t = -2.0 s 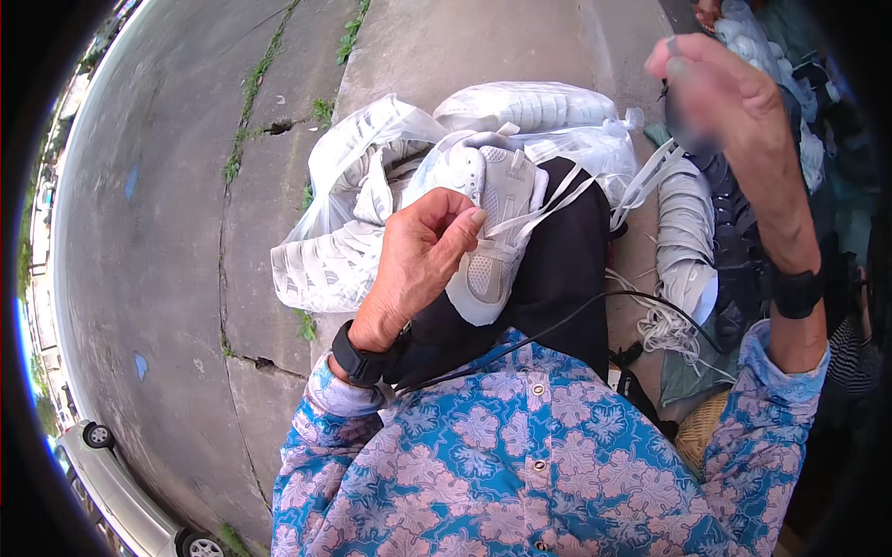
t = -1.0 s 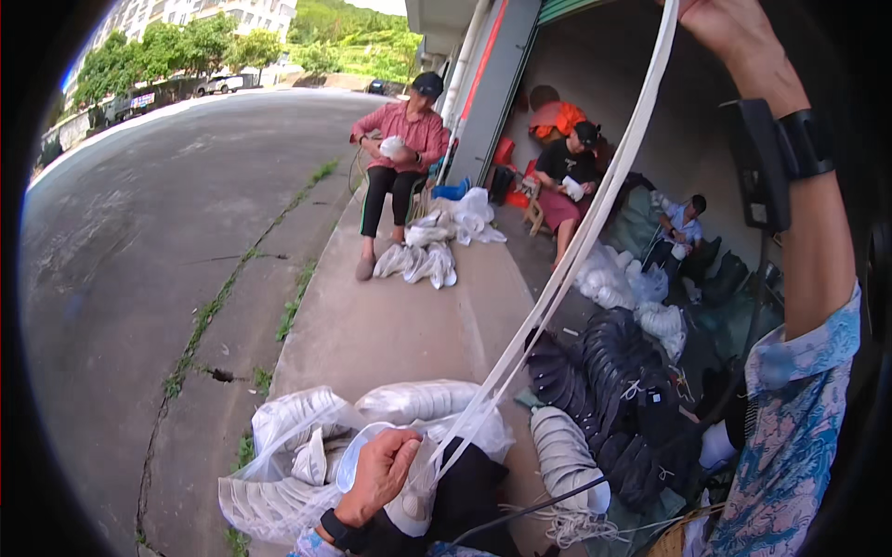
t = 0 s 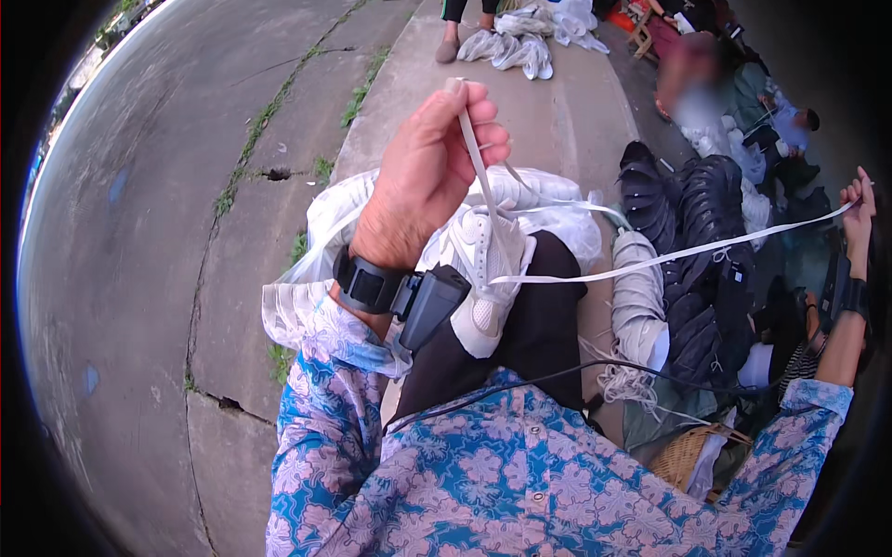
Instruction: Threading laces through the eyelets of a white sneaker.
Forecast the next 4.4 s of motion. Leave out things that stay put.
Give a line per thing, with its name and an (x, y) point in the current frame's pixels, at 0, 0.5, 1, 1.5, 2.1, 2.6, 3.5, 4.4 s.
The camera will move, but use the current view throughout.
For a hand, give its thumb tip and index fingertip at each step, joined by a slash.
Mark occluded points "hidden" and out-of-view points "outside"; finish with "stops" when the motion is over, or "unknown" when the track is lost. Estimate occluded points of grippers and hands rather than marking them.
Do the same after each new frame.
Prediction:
white shoelace: (585, 276) (472, 274) (492, 277) (473, 279) (460, 274) (456, 279) (422, 306) (464, 292)
left hand: (452, 88)/(479, 99) (343, 106)/(368, 109) (314, 105)/(331, 105) (233, 129)/(245, 127) (216, 114)/(231, 112) (228, 126)/(240, 126) (90, 298)/(87, 290) (327, 228)/(339, 230)

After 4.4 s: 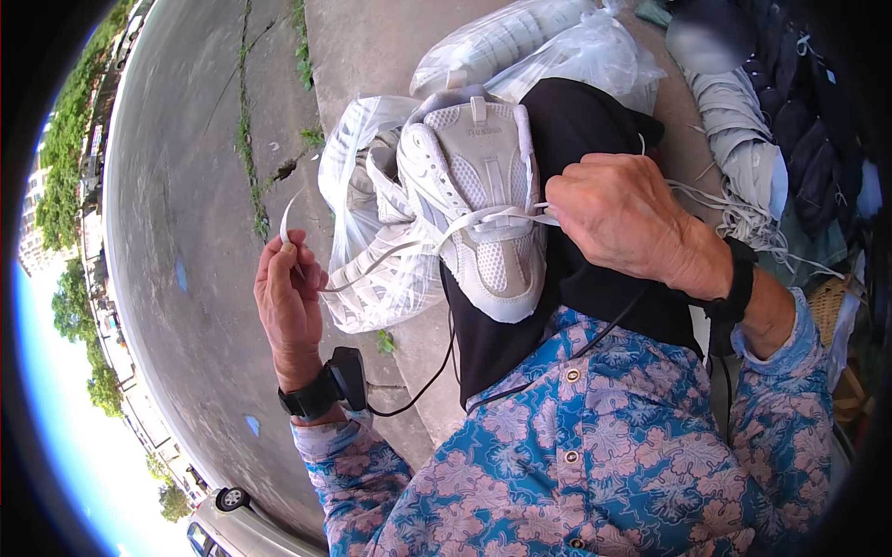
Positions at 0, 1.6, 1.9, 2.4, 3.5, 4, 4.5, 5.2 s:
white shoelace: (467, 223) (471, 231) (488, 225) (477, 230) (499, 206) (493, 248) (500, 225) (504, 217)
left hand: (283, 244)/(299, 232) (452, 230)/(450, 237) (470, 214)/(458, 219) (454, 220)/(465, 237) (426, 214)/(443, 208) (421, 133)/(427, 150) (470, 219)/(446, 169) (468, 224)/(459, 206)
right hand: (563, 202)/(576, 207) (504, 220)/(498, 221) (503, 216)/(493, 215) (480, 198)/(471, 200) (560, 93)/(556, 93) (522, 139)/(487, 134) (510, 177)/(510, 170) (520, 169)/(523, 159)

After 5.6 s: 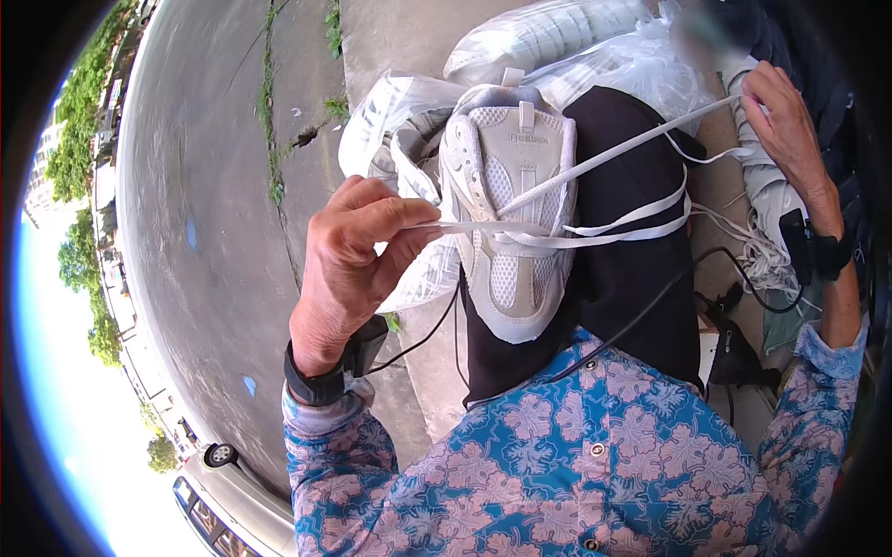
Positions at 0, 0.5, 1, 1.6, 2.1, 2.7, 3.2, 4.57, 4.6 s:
white shoelace: (537, 234) (512, 235) (547, 237) (543, 238) (542, 239) (547, 240) (535, 240) (519, 229) (521, 229)
left hand: (432, 235)/(435, 214) (433, 254)/(432, 234) (502, 274)/(490, 242) (484, 237)/(479, 224) (481, 230)/(474, 235) (497, 236)/(503, 219) (482, 225)/(480, 225) (493, 221)/(498, 212) (493, 221)/(498, 212)
right hand: (744, 92)/(746, 85) (546, 180)/(554, 173) (678, 117)/(691, 112) (665, 125)/(677, 116) (658, 128)/(673, 122) (604, 158)/(600, 136) (602, 157)/(614, 157) (554, 236)/(568, 228) (556, 234)/(567, 227)

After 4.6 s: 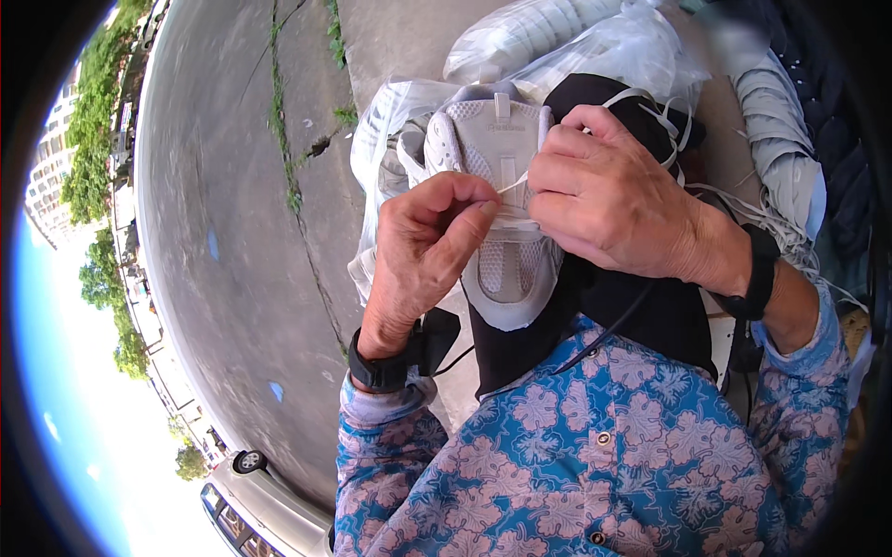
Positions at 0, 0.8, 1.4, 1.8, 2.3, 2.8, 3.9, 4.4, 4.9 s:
white sneaker: (502, 209) (502, 208) (504, 204) (503, 201) (506, 198) (509, 195) (512, 193) (517, 192) (523, 197)
white shoelace: (516, 216) (550, 214) (550, 208) (556, 207) (563, 200) (569, 187) (608, 194) (644, 162) (664, 143)
left hand: (488, 210)/(493, 201) (540, 214)/(537, 212) (542, 200)/(540, 195) (550, 200)/(551, 190) (551, 202)/(552, 192) (530, 182)/(514, 162) (548, 207)/(552, 194) (568, 226)/(567, 213) (554, 168)/(564, 164)
right hand: (552, 220)/(561, 211) (574, 205)/(587, 198) (564, 218)/(564, 193) (569, 200)/(563, 169) (578, 196)/(577, 171) (580, 199)/(576, 167) (602, 70)/(624, 131) unknown

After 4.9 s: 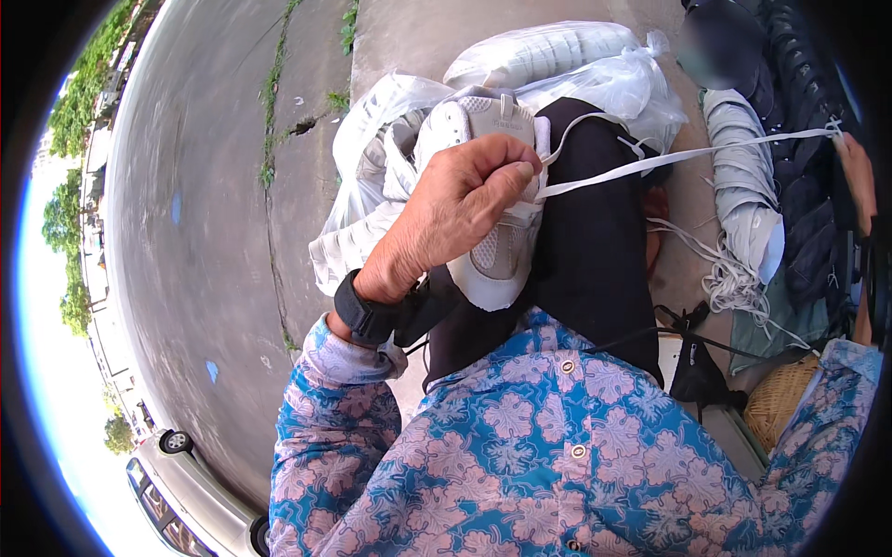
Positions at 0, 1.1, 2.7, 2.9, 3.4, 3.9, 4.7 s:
white sneaker: (491, 201) (472, 201) stops
white shoelace: (627, 170) (548, 177) (491, 181) (488, 186) (488, 198) (505, 187) (461, 208)
left hand: (529, 167)/(537, 168) (544, 119)/(534, 127) (196, 136)/(255, 125) (57, 190)/(73, 174) (43, 250)/(45, 263) (47, 293)/(49, 305) (89, 337)/(87, 324)
right hand: (831, 133)/(830, 134) (567, 194)/(572, 183) (724, 172)/(700, 177) (782, 161)/(769, 144) unknown

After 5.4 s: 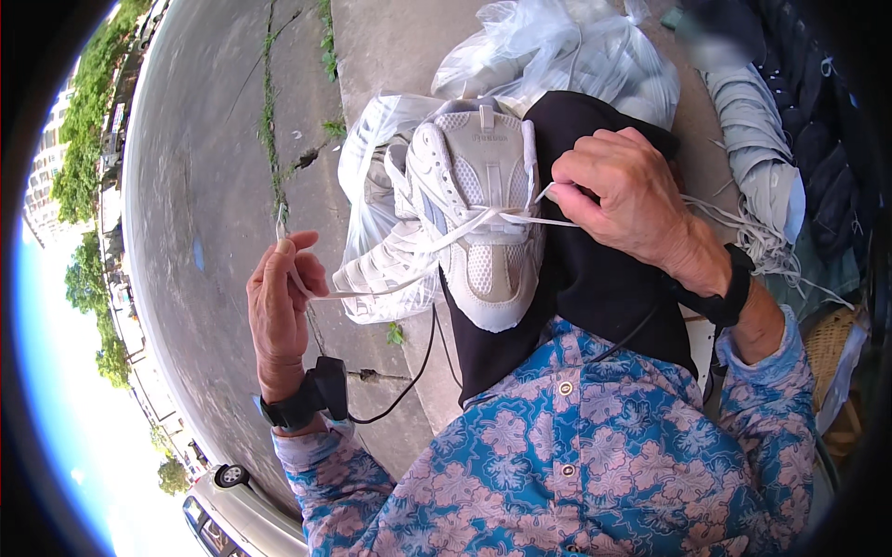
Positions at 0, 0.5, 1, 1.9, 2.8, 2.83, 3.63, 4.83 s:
white sneaker: (482, 216) (482, 216) (482, 216) (498, 207) (478, 218) (478, 216) (468, 226) (477, 218)
white shoelace: (481, 219) (478, 221) (481, 223) (512, 209) (485, 213) (486, 211) (437, 232) (465, 200)
left hand: (285, 242)/(314, 235) (366, 222)/(392, 218) (434, 219)/(437, 215) (466, 195)/(469, 203) (459, 196)/(482, 213) (458, 196)/(481, 213) (359, 206)/(387, 210) (245, 234)/(258, 191)
right hand: (559, 189)/(574, 185) (559, 193)/(580, 194) (550, 207)/(563, 207) (560, 185)/(562, 171) (488, 180)/(479, 179) (490, 178)/(481, 178) (479, 188)/(468, 185) (578, 127)/(581, 116)

